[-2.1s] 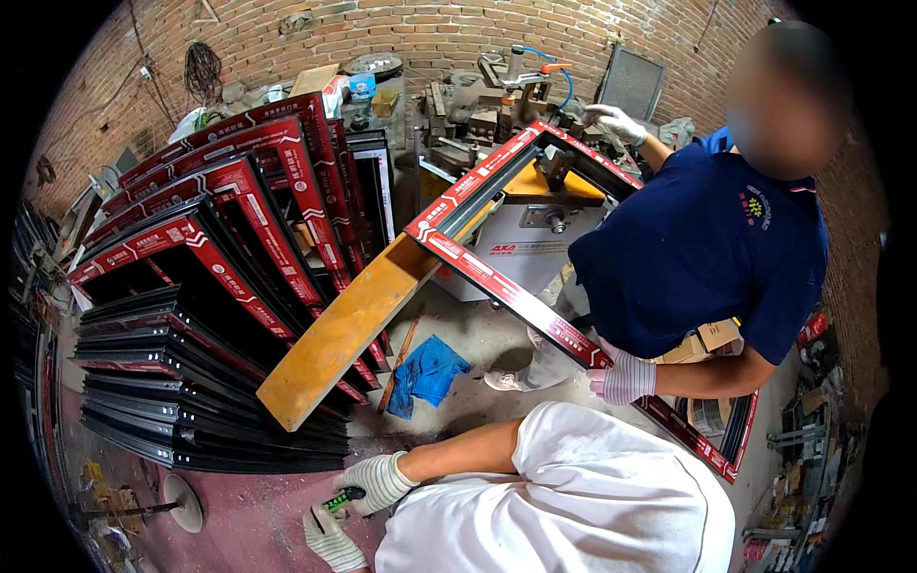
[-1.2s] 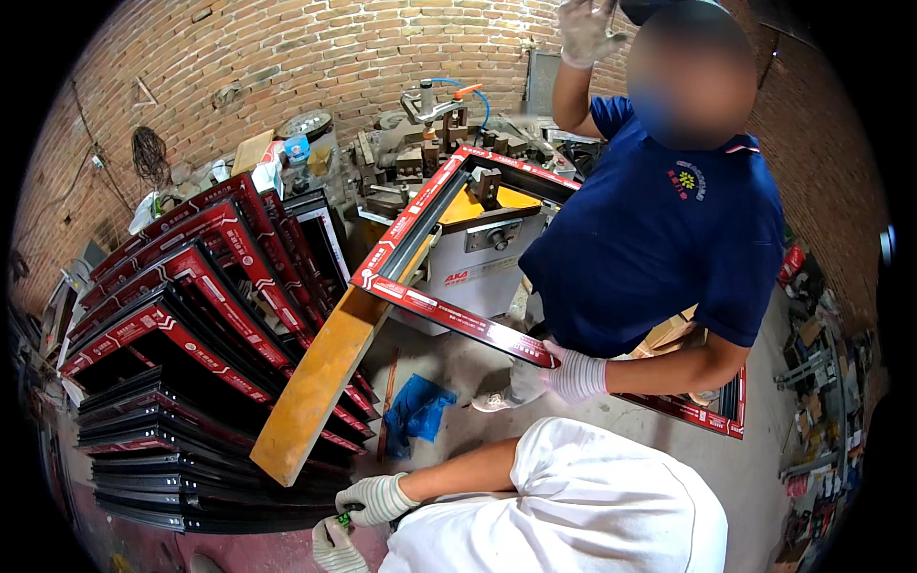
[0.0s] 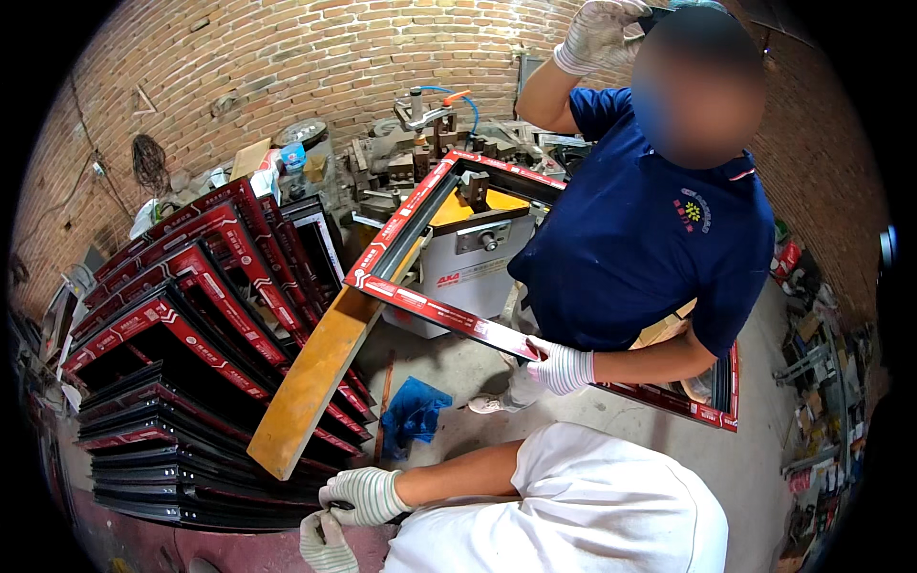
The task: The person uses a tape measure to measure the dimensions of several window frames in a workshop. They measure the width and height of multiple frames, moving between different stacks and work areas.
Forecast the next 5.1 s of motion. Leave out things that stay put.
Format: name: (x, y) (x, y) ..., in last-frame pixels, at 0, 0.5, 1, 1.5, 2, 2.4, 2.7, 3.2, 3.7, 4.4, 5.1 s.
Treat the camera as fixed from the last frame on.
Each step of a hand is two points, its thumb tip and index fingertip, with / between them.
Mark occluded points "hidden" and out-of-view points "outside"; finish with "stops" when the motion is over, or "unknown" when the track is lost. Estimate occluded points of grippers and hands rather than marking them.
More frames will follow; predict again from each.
black tape measure with green blade: (340, 504) (343, 514) (350, 511) (351, 515) (355, 510) (367, 490) (376, 475) (395, 456) (398, 458) (427, 482) (540, 426)
left hand: (322, 515)/(326, 517) (327, 525)/(331, 526) (332, 522)/(333, 522) (336, 526)/(334, 523) (338, 521)/(334, 516) (349, 501)/(344, 495) (358, 484)/(354, 479) (375, 465)/(371, 462) (379, 464)/(376, 460) (411, 487)/(407, 484) (524, 432)/(518, 429)
right hand: (337, 515)/(332, 507) (342, 524)/(337, 517) (348, 521)/(343, 512) (349, 523)/(347, 516) (353, 518)/(351, 512) (366, 497)/(364, 491) (377, 481)/(375, 475) (400, 458)/(394, 456) (404, 462)/(396, 457) (435, 487)/(431, 480) (546, 429)/(543, 425)

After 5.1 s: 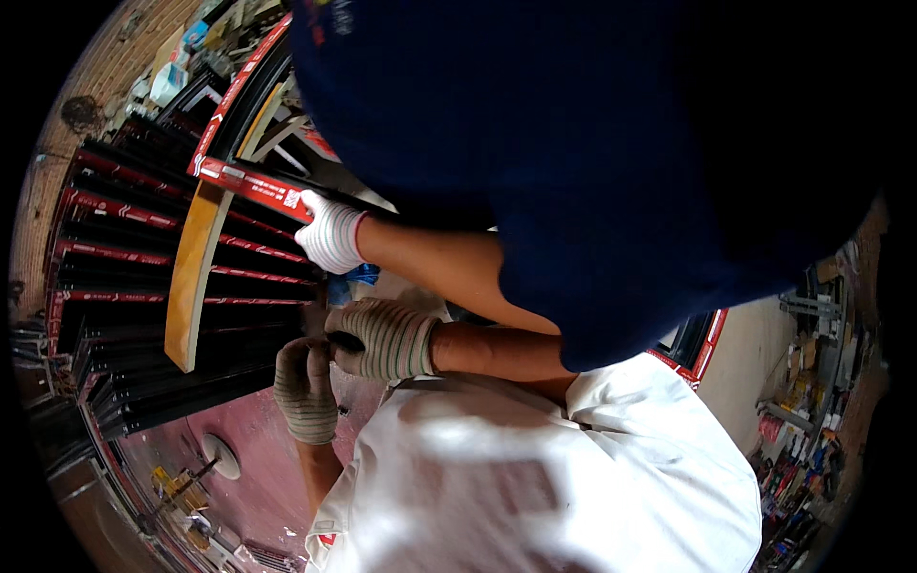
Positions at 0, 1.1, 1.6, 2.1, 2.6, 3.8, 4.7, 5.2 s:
black tape measure with green blade: (342, 342) (501, 348) (533, 326) (533, 320) (528, 322) (536, 323) stops
left hand: (317, 350)/(316, 342) (489, 345)/(481, 327) (534, 324)/(524, 309) (526, 317)/(520, 301) (519, 319)/(507, 308) unknown
right hand: (340, 352)/(345, 342) (507, 348)/(504, 323) (543, 333)/(542, 310) (544, 324)/(543, 306) (540, 327)/(544, 305) (542, 327)/(537, 303) stops

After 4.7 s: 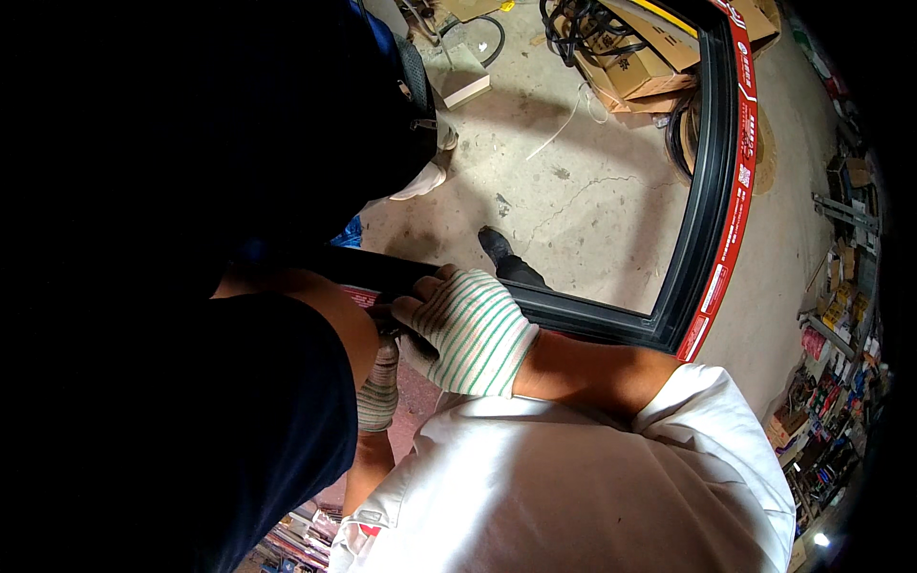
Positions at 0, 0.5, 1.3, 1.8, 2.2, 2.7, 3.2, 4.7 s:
black tape measure with green blade: (407, 335) (408, 338) (409, 332) (409, 333) (410, 331) (410, 331) (414, 327) (420, 317)

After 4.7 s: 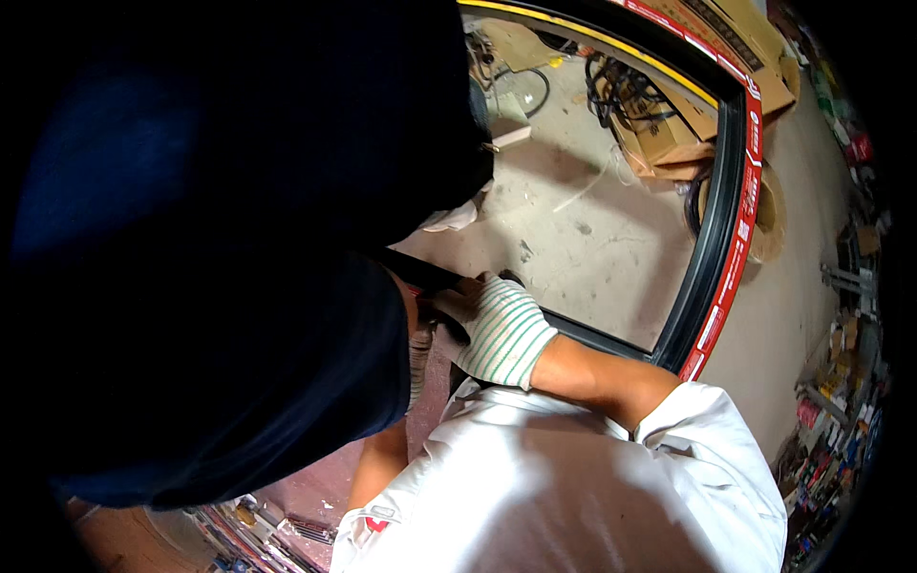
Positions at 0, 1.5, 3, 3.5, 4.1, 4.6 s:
black tape measure with green blade: (449, 325) (400, 350) (273, 423) (266, 449) (290, 517) (314, 546)
left hand: (417, 327)/(410, 308) (384, 348)/(389, 335) (267, 478)/(275, 475) (267, 462)/(270, 459) (299, 535)/(301, 532) outside
right hand: (446, 330)/(441, 303) (380, 367)/(385, 343) (278, 429)/(275, 415) (271, 452)/(271, 447) (296, 513)/(296, 510) (317, 538)/(319, 535)

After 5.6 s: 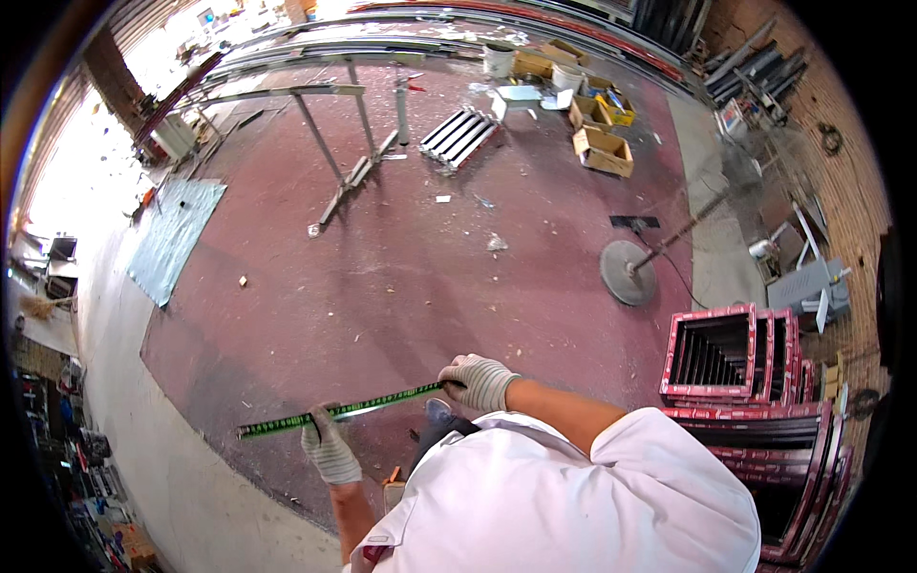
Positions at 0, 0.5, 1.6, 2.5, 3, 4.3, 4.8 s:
black tape measure with green blade: (450, 384) (320, 294) (173, 207) (127, 185) (108, 181) (85, 198) (78, 204)
left hand: (315, 410)/(332, 408) (264, 307)/(275, 306) (142, 221)/(149, 220) (110, 208)/(118, 208) (91, 214)/(98, 211) (77, 219)/(76, 221) (72, 219)/(71, 220)
right hand: (447, 388)/(443, 382) (322, 301)/(321, 301) (176, 214)/(178, 217) (129, 186)/(129, 186) (110, 181)/(109, 181) (85, 199)/(86, 199) (77, 205)/(78, 204)

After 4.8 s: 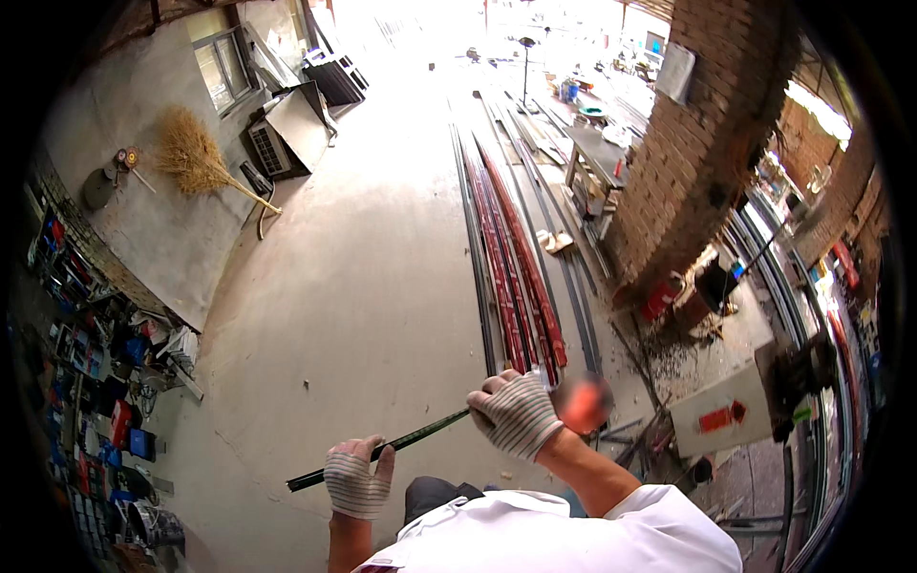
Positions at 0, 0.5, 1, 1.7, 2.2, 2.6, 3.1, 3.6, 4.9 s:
black tape measure with green blade: (481, 411) (428, 194) (420, 133) (375, 97) (383, 78) (386, 62) (386, 56) (386, 54) (398, 41)
left hand: (391, 449)/(380, 444) (353, 225)/(351, 222) (367, 149)/(368, 139) (370, 96)/(371, 100) (367, 79)/(368, 83) (362, 67)/(365, 72) (376, 58)/(378, 61) (383, 53)/(384, 56) (394, 40)/(396, 43)
right hand: (477, 409)/(485, 407) (429, 194)/(431, 191) (418, 133)/(421, 133) (374, 95)/(374, 96) (384, 77)/(385, 76) (387, 61)/(386, 61) (386, 56)/(386, 56) (386, 53)/(387, 53) (398, 40)/(399, 40)

